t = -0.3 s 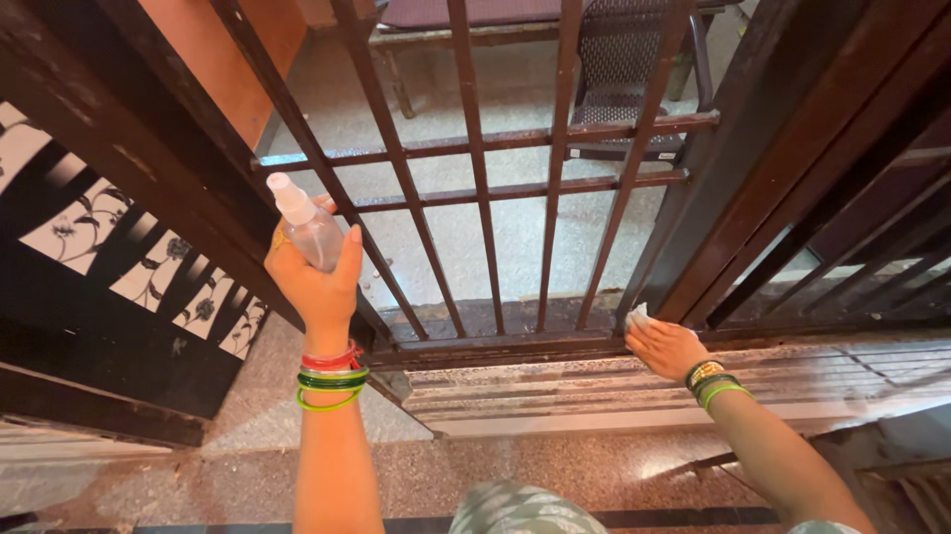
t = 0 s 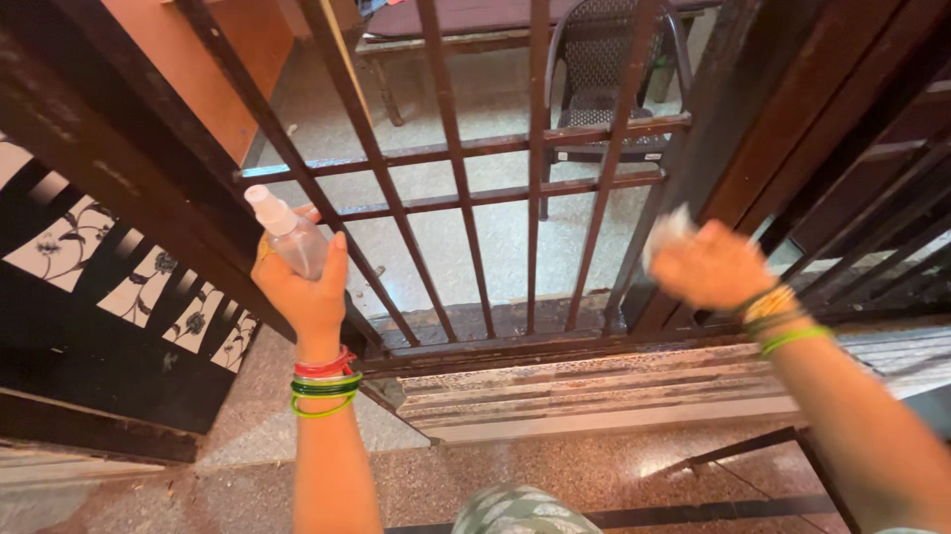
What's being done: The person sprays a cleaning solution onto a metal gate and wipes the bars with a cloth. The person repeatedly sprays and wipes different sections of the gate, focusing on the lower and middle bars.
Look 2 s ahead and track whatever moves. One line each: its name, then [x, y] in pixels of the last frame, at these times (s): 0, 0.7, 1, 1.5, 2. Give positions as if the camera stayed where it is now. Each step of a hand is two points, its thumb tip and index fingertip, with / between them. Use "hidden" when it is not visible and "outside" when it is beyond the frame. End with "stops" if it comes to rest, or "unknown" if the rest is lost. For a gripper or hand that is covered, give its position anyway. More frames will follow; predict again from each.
white cloth: [669, 234] [655, 252] [622, 315] [633, 328] [634, 334]
right hand: [669, 268]/[659, 255] [643, 276]/[645, 255] [629, 342]/[621, 315] [621, 356]/[615, 326] [616, 358]/[616, 324]

